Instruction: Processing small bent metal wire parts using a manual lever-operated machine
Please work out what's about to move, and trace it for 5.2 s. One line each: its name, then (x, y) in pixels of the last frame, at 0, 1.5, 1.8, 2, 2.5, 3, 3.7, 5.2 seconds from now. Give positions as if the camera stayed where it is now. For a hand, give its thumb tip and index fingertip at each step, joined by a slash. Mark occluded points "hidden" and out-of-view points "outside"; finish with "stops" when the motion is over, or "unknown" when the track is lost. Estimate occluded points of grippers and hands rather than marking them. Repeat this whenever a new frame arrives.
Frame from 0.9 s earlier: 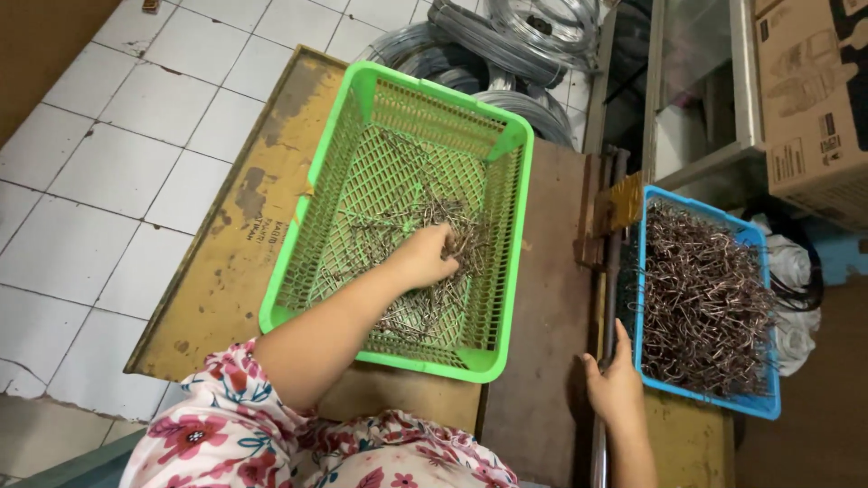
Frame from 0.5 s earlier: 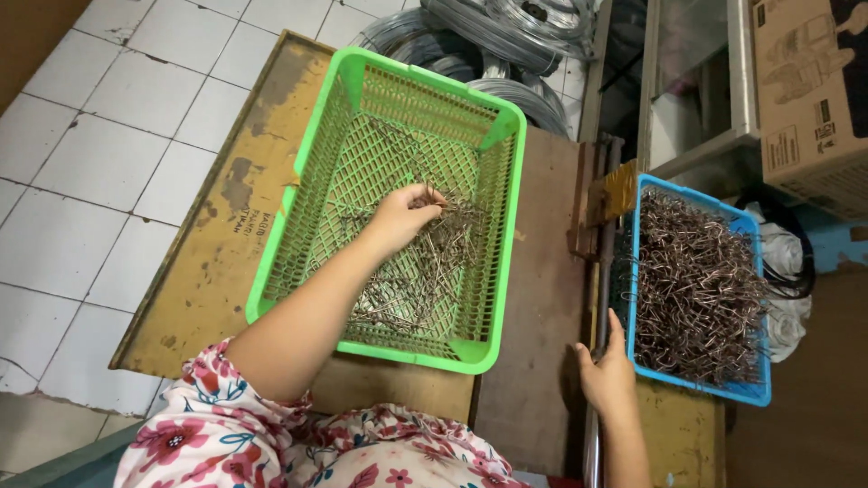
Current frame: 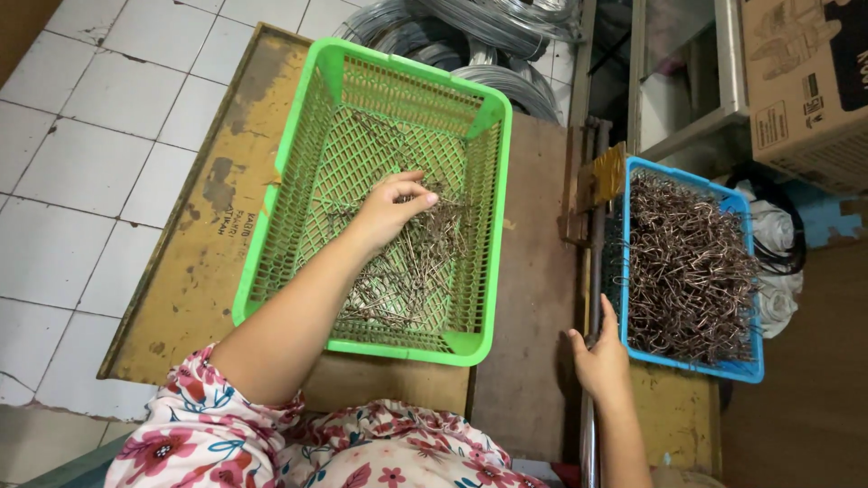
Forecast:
small bent copper-colored wire loop: (449, 203) (545, 205) (548, 197) (549, 197) (551, 193) (566, 202) (577, 200) hidden
long steel machine lever: (594, 301) (588, 325) (617, 318) (623, 317) (624, 314) (615, 315) (600, 307) (577, 319)
left hand: (435, 197)/(434, 200) (518, 210)/(529, 209) (528, 201)/(539, 197) (529, 199)/(539, 196) (529, 195)/(540, 191) (557, 201)/(567, 197) (555, 199)/(566, 196) (662, 324)/(682, 285)
right hand: (574, 332)/(604, 297) (569, 339)/(602, 298) (590, 341)/(623, 295) (596, 339)/(627, 293) (598, 339)/(628, 292) (594, 339)/(620, 294) (587, 337)/(611, 293) (569, 345)/(588, 326)

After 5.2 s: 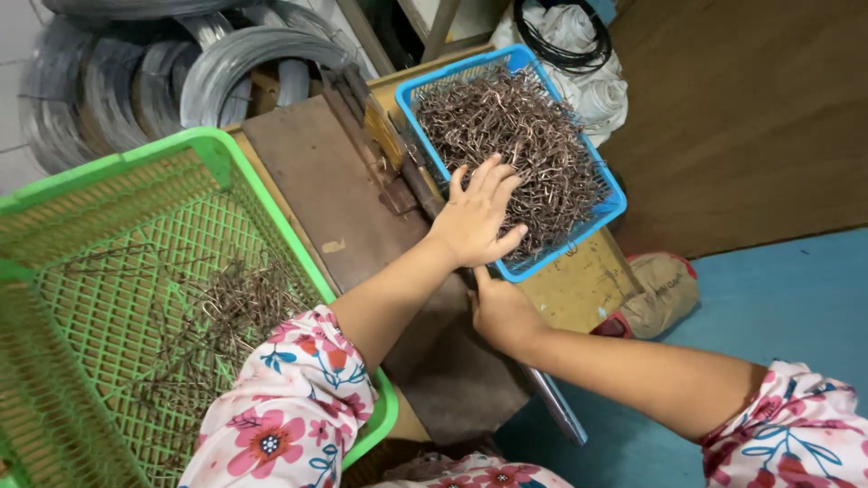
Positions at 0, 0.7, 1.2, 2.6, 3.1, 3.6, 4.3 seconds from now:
left hand: (526, 232)/(519, 183) (521, 233)/(518, 177) (463, 201)/(463, 183) (369, 213)/(366, 217) (501, 194)/(468, 177) (385, 306)/(300, 208) (319, 357)/(257, 301)
right hand: (473, 295)/(477, 264) (465, 289)/(471, 262) (466, 296)/(466, 252) (474, 311)/(466, 248) (460, 304)/(457, 248) (456, 303)/(455, 249) (461, 294)/(464, 237)

